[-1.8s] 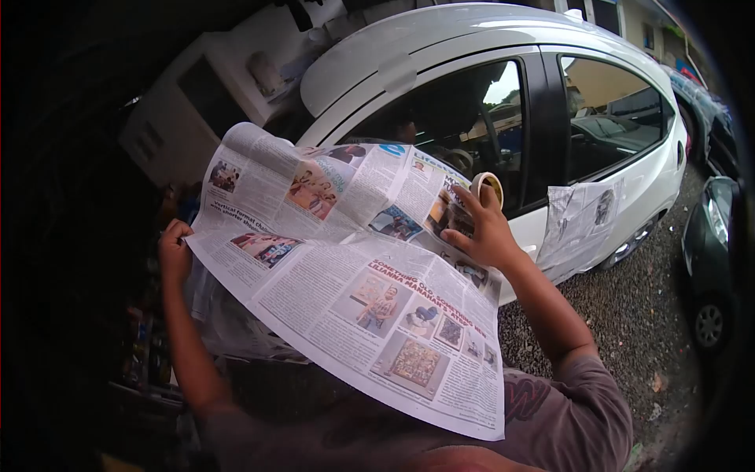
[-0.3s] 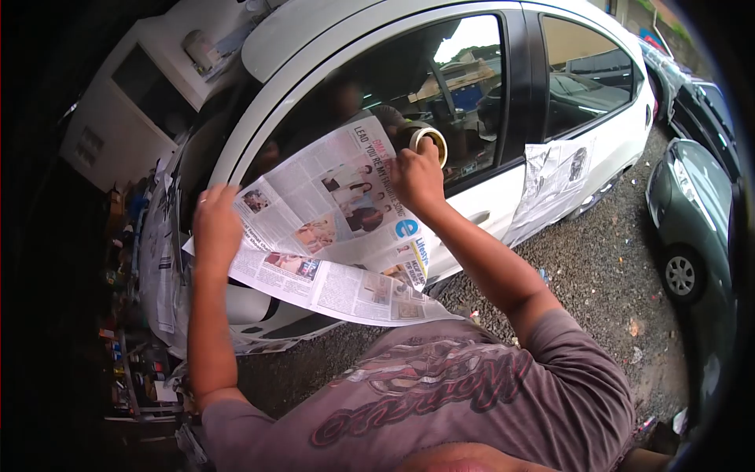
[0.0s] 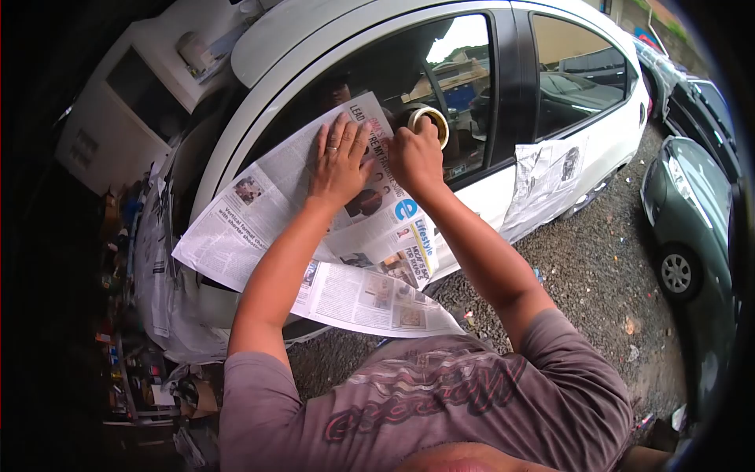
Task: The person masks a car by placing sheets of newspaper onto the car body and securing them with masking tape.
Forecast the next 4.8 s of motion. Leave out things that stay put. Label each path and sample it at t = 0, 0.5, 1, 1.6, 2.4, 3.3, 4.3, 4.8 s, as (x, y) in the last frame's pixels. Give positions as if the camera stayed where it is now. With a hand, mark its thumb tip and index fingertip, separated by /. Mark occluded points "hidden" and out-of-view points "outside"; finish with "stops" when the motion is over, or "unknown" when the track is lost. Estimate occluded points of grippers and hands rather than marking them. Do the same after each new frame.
newspaper sheet with blue Lifestyle logo: (324, 230) (322, 211) (316, 216) (321, 216) (322, 216) (330, 217) (348, 233) (353, 236)
roll of masking tape: (429, 125) (401, 125) (379, 122) (377, 124) (412, 126) (405, 110) (454, 254) (453, 279)
left hand: (372, 163)/(371, 127) (368, 136)/(369, 99) (363, 116)/(369, 103) (364, 115)/(364, 106) (370, 112)/(371, 77) (368, 115)/(368, 73) (372, 126)/(369, 70) (364, 130)/(365, 76)
right hand: (393, 141)/(402, 143) (402, 142)/(407, 115) (383, 142)/(387, 114) (383, 148)/(387, 117) (396, 95)/(396, 103) (369, 81)/(374, 85) (450, 235)/(452, 226) (459, 268)/(449, 263)

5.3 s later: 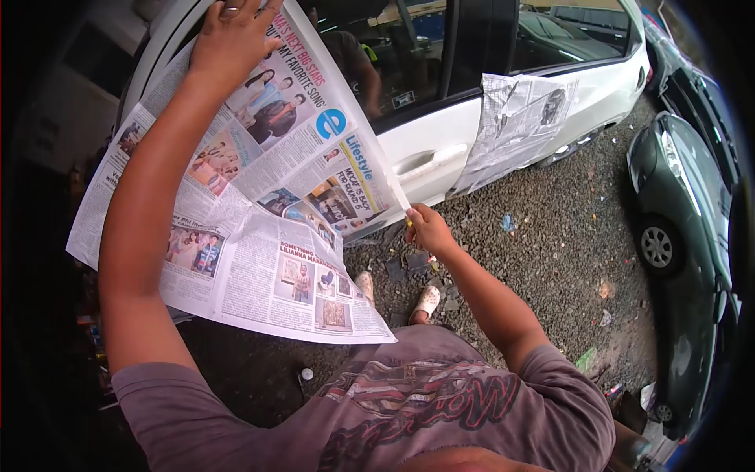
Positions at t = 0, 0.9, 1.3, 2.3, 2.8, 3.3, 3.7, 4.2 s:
newspaper sheet with blue Lifestyle logo: (242, 195) (243, 198) (246, 200) (251, 205) (252, 207) (259, 212) (254, 209) (249, 205)
left hand: (265, 39)/outside (304, 141)/(345, 99) unknown

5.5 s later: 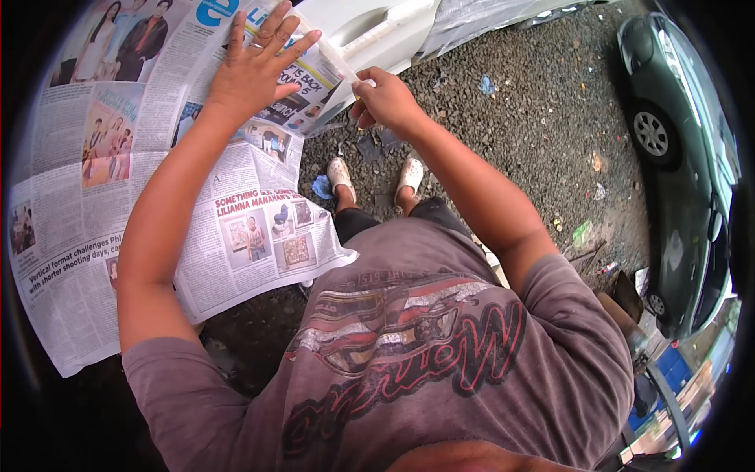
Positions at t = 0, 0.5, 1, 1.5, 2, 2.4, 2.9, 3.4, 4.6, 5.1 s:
newspaper sheet with blue Lifestyle logo: (165, 153) (172, 148) (169, 154) (173, 153) (188, 150) (192, 146) (225, 166) (219, 150) (236, 136) (225, 126)
left hand: (299, 90)/(322, 34) (291, 98)/(322, 35) (324, 160)/(334, 118) (319, 185)/(313, 160) (331, 113)/(341, 104) (364, 130)/(366, 127) (337, 57)/(344, 52) (338, 70)/(344, 65) (352, 70)/(357, 62) (357, 77)/(356, 61)
right hand: (355, 84)/(357, 85) (358, 83)/(360, 83) (350, 79)/(351, 70) (358, 78)/(352, 67) (358, 79)/(353, 75) (364, 81)/(358, 82) (363, 93)/(354, 92) (361, 92)/(360, 87) (408, 128)/(402, 131) (387, 108)/(383, 109)

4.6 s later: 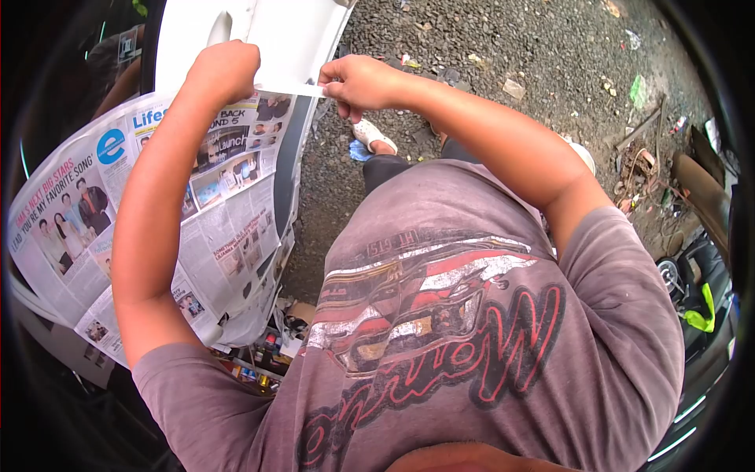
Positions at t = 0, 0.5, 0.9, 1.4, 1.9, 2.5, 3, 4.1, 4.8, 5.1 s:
newspaper sheet with blue Lifestyle logo: (189, 212) (179, 210) (177, 211) (174, 211) (175, 214) (173, 212) (167, 214) stops
left hand: (241, 85)/(242, 74) (245, 90)/(233, 79) (246, 94)/(234, 87) (246, 95)/(236, 88) (238, 89)/(232, 83) stops
right hand: (327, 90)/(328, 95) (310, 79)/(311, 81) (321, 74)/(322, 78) (303, 76)/(302, 78) (318, 71)/(318, 74) (315, 79)/(314, 83) (292, 80)/(277, 79) (305, 76)/(303, 80) (300, 75)/(305, 79) (290, 73)/(293, 77)

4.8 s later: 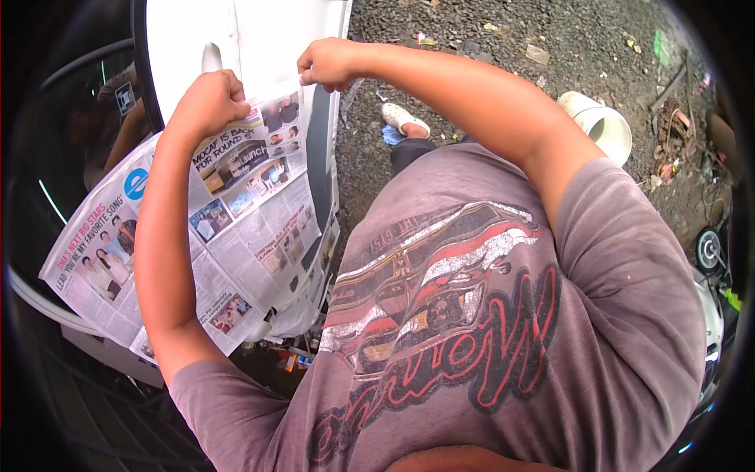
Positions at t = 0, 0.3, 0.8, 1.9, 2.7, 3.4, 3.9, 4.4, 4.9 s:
newspaper sheet with blue Lifestyle logo: (201, 236) (201, 234) (200, 234) (198, 228) (218, 227) (221, 230) (216, 237) (203, 265) (188, 261)
roll of masking tape: hidden (344, 80) (340, 84) hidden hidden hidden (403, 75) (299, 58) (335, 35)
left hand: (241, 110)/(233, 105) (240, 107)/(234, 105) (235, 110)/(228, 107) (259, 97)/(259, 89) (305, 95)/(295, 93) (307, 100)/(294, 100) (301, 113)/(296, 111) (287, 101)/(276, 99) (177, 133)/(184, 106)
right hand: (303, 82)/(310, 84) (293, 81)/(298, 83) (300, 89)/(291, 95) (312, 83)/(310, 89) (326, 84)/(325, 88) (334, 90)/(324, 86) (407, 79)/(388, 42) (294, 91)/(306, 90) (337, 74)/(348, 73)

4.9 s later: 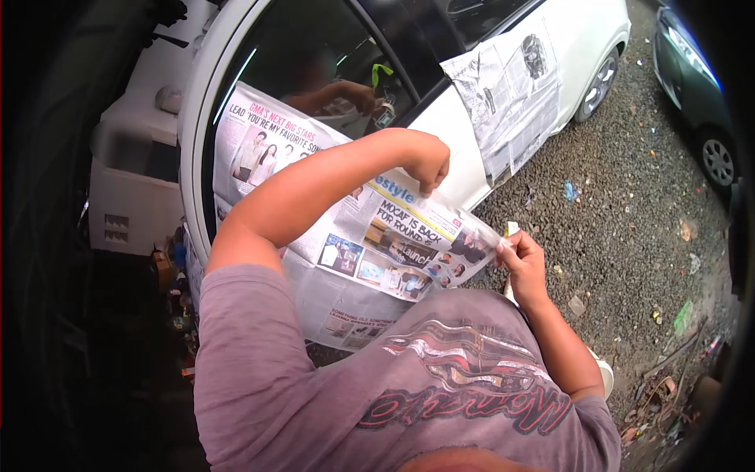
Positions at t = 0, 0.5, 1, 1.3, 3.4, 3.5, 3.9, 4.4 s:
newspaper sheet with blue Lifestyle logo: (342, 242) (399, 232) (454, 260) (374, 271) hidden (242, 352) (225, 58) hidden
roll of masking tape: (511, 231) (599, 226) (660, 175) hidden hidden (465, 287) (393, 249) hidden
left hand: (424, 194)/(433, 187) (379, 173)/(376, 161) (327, 229)/(321, 227) (259, 265)/(258, 265) unknown
right hand: (498, 246)/(502, 249) (586, 245)/(589, 248) (647, 196)/(647, 197) (645, 118)/(643, 120) unknown

